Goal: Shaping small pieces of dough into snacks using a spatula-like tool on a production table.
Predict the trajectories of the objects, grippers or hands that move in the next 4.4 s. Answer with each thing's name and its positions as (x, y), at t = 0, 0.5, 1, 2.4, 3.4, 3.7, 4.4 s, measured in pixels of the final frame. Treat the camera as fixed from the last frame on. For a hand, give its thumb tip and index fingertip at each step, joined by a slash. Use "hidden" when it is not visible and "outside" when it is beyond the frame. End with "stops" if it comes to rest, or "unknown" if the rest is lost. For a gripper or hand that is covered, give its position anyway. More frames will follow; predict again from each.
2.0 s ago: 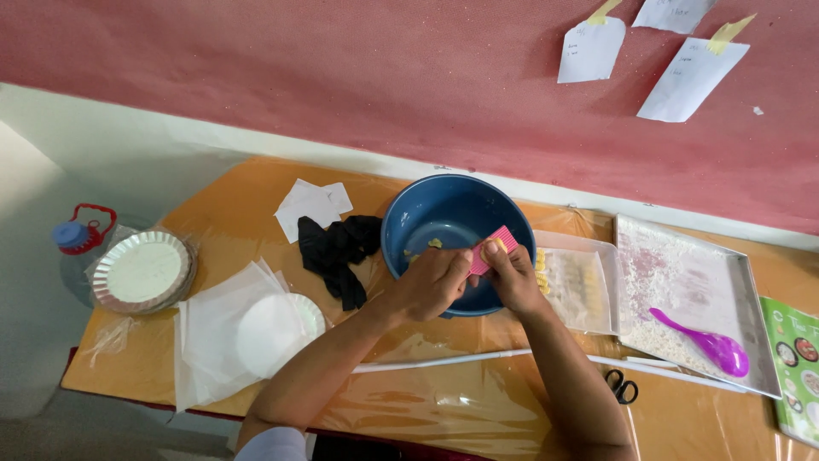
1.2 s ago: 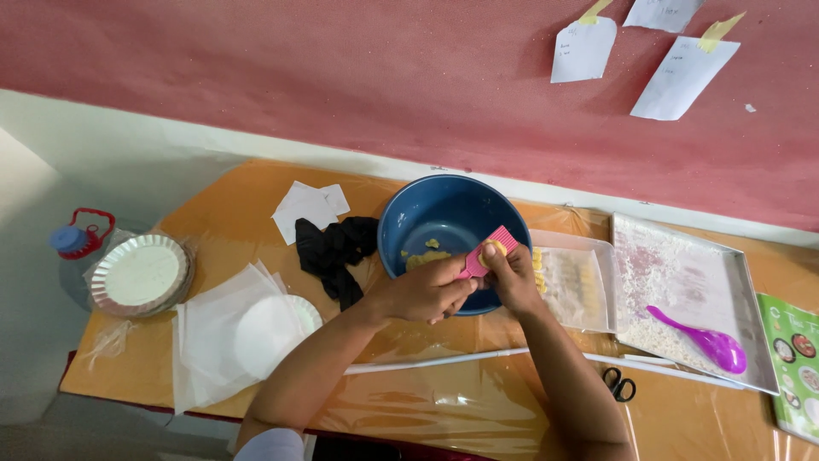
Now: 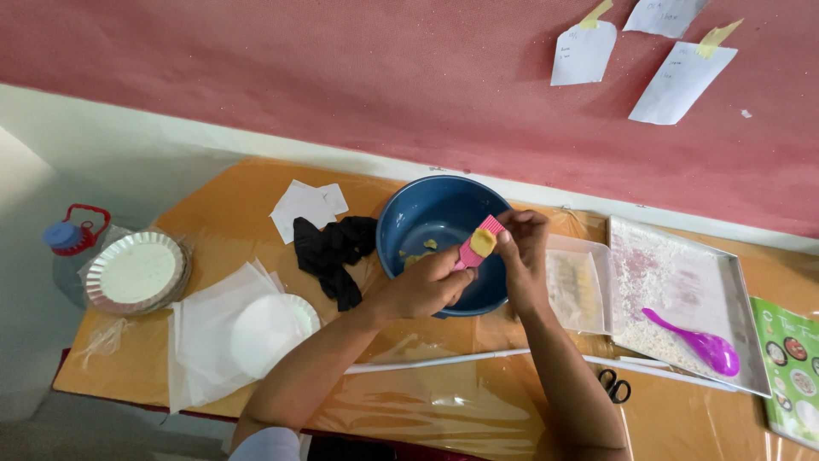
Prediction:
left hand: (472, 272)/(477, 276) (472, 279)/(492, 273) (472, 282)/(489, 261) (470, 272)/(484, 263) (468, 272)/(482, 259) (466, 272)/(476, 264) (468, 276)/(470, 282)
right hand: (505, 234)/(516, 220) (484, 241)/(471, 264) (478, 247)/(477, 263) (488, 238)/(471, 260) (484, 238)/(474, 266) (468, 246)/(468, 268) (459, 262)/(467, 269)

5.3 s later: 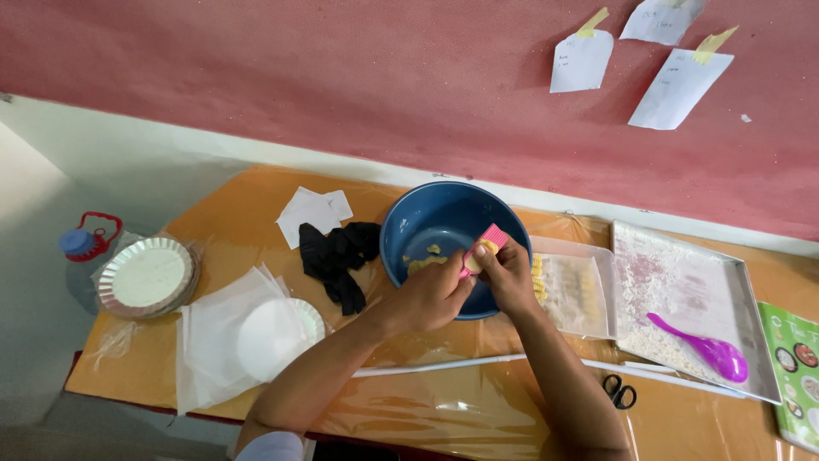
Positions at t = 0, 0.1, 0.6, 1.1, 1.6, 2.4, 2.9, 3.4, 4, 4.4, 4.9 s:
pink ridged shaping paddle: (482, 250) (483, 248) (490, 246) (493, 248) (493, 248) (491, 265) (482, 252) (485, 250) (484, 250) (486, 256) (488, 256)
small piece of yellow dough: (481, 254) (482, 252) (485, 248) (490, 250) (490, 251) (494, 264) (481, 254) (487, 249) stops
left hand: (474, 277)/(472, 260) (475, 277)/(472, 263) (478, 258)/(464, 278) (480, 259)/(467, 281) (480, 260)/(467, 281) (486, 271)/(476, 289) (477, 260)/(465, 279) (479, 259)/(471, 277) (480, 256)/(469, 279) (480, 272)/(471, 285) (480, 273)/(474, 279)
right hand: (475, 244)/(475, 252) (476, 242)/(476, 250) (485, 243)/(477, 243) (486, 239)/(479, 245) (493, 240)/(481, 248) (515, 234)/(501, 222) (491, 238)/(477, 251) (523, 242)/(483, 252) (516, 242)/(482, 261) (488, 244)/(476, 267) (489, 244)/(479, 268)

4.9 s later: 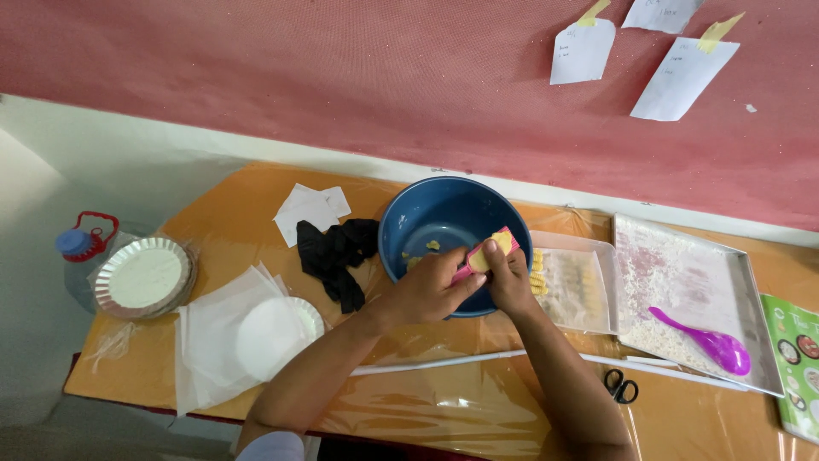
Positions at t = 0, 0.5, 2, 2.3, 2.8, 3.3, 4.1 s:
pink ridged shaping paddle: (489, 252) (492, 253) (487, 245) (489, 245) (487, 223) (460, 232) (457, 236)
small piece of yellow dough: (490, 251) (494, 250) (490, 241) (491, 241) (489, 219) (461, 233) (457, 237)
left hand: (481, 271)/(475, 277) (474, 272)/(462, 289) (476, 274)/(467, 289) (472, 273)/(466, 284) (474, 256)/(460, 257) (461, 253)/(460, 199) (455, 239)/(456, 230)
right hand: (490, 240)/(480, 265) (498, 243)/(479, 271) (467, 254)/(470, 276) (485, 238)/(478, 252) (479, 235)/(474, 231) (477, 249)/(466, 248) (470, 254)/(458, 257)

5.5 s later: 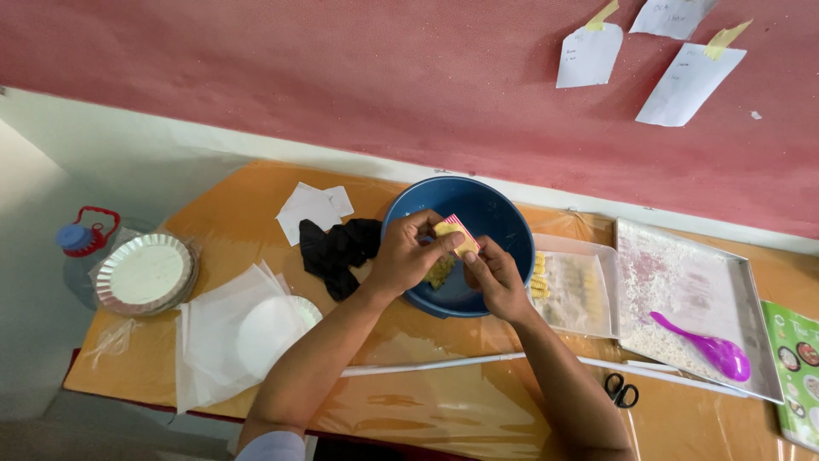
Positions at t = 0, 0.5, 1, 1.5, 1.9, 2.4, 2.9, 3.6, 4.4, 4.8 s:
pink ridged shaping paddle: (458, 238) (462, 233) (465, 229) (455, 220) (452, 220) (449, 222) (445, 224) (462, 217) (486, 246) (480, 246)
small piece of yellow dough: (457, 238) (461, 233) (462, 229) (451, 218) (448, 218) (444, 217) (441, 220) (465, 207) (489, 244) (483, 245)
left hand: (463, 232)/(452, 237) (466, 231)/(456, 235) (470, 236)/(461, 229) (458, 223)/(455, 212) (460, 222)/(453, 236) (461, 227)/(449, 244) (463, 228)/(450, 244) (458, 228)/(463, 225) (482, 249)/(483, 252) (480, 246)/(480, 255)
right hand: (469, 254)/(458, 258) (475, 251)/(465, 253) (476, 249)/(465, 248) (474, 248)/(461, 257) (470, 249)/(458, 264) (466, 250)/(459, 270) (462, 252)/(457, 272) (491, 239)/(483, 246) (491, 231)/(496, 241) (495, 229)/(496, 247)

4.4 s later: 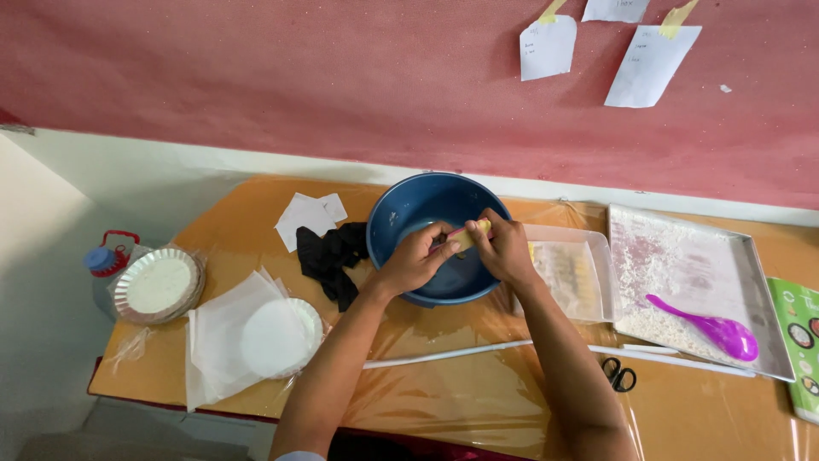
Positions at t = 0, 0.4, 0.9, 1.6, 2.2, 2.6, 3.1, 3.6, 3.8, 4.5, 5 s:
pink ridged shaping paddle: (466, 237) (461, 238) (459, 237) (461, 232) (461, 232) (460, 229) (434, 201) (436, 203) (437, 202) (476, 229) (477, 229)
small piece of yellow dough: (468, 236) (463, 237) (462, 235) (466, 231) (464, 231) (463, 226) (436, 196) (438, 199) (439, 199) (480, 226) (480, 226)
left hand: (459, 239)/(461, 242) (456, 237)/(458, 245) (454, 236)/(453, 243) (451, 231)/(452, 240) (449, 229)/(450, 241) (451, 228)/(453, 238) (423, 209)/(431, 217) (424, 211)/(433, 219) (424, 211)/(434, 220) (456, 244)/(466, 240) (457, 246)/(464, 246)
right hand: (471, 223)/(478, 233) (475, 221)/(479, 239) (481, 218)/(482, 242) (488, 215)/(482, 237) (488, 214)/(482, 229) (502, 200)/(491, 223) (456, 231)/(472, 231) (452, 238)/(453, 232) (452, 235)/(455, 227) (468, 225)/(468, 237) (469, 228)/(467, 243)

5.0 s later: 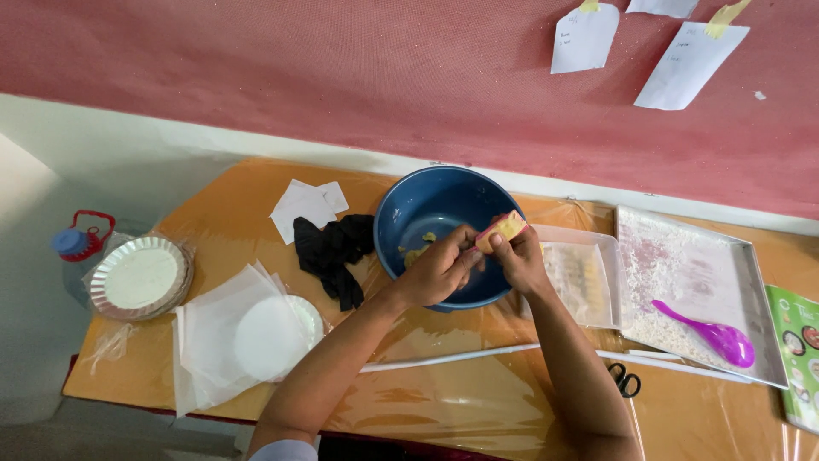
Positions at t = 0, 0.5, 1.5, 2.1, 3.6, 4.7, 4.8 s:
pink ridged shaping paddle: (498, 232) (498, 235) (495, 234) (493, 235) (498, 246) (462, 199) (463, 200)
small piece of yellow dough: (502, 229) (502, 233) (499, 233) (496, 234) (502, 245) (464, 196) (466, 198)
left hand: (476, 249)/(483, 249) (476, 250)/(485, 250) (475, 250)/(484, 249) (474, 249)/(483, 249) (477, 255)/(484, 258) (444, 212)/(457, 216) (446, 212)/(459, 220)
right hand: (490, 231)/(485, 246) (494, 226)/(488, 248) (505, 217)/(496, 231) (506, 217)/(506, 231) (523, 218)/(527, 248) (461, 241)/(488, 251) (462, 237)/(482, 245)

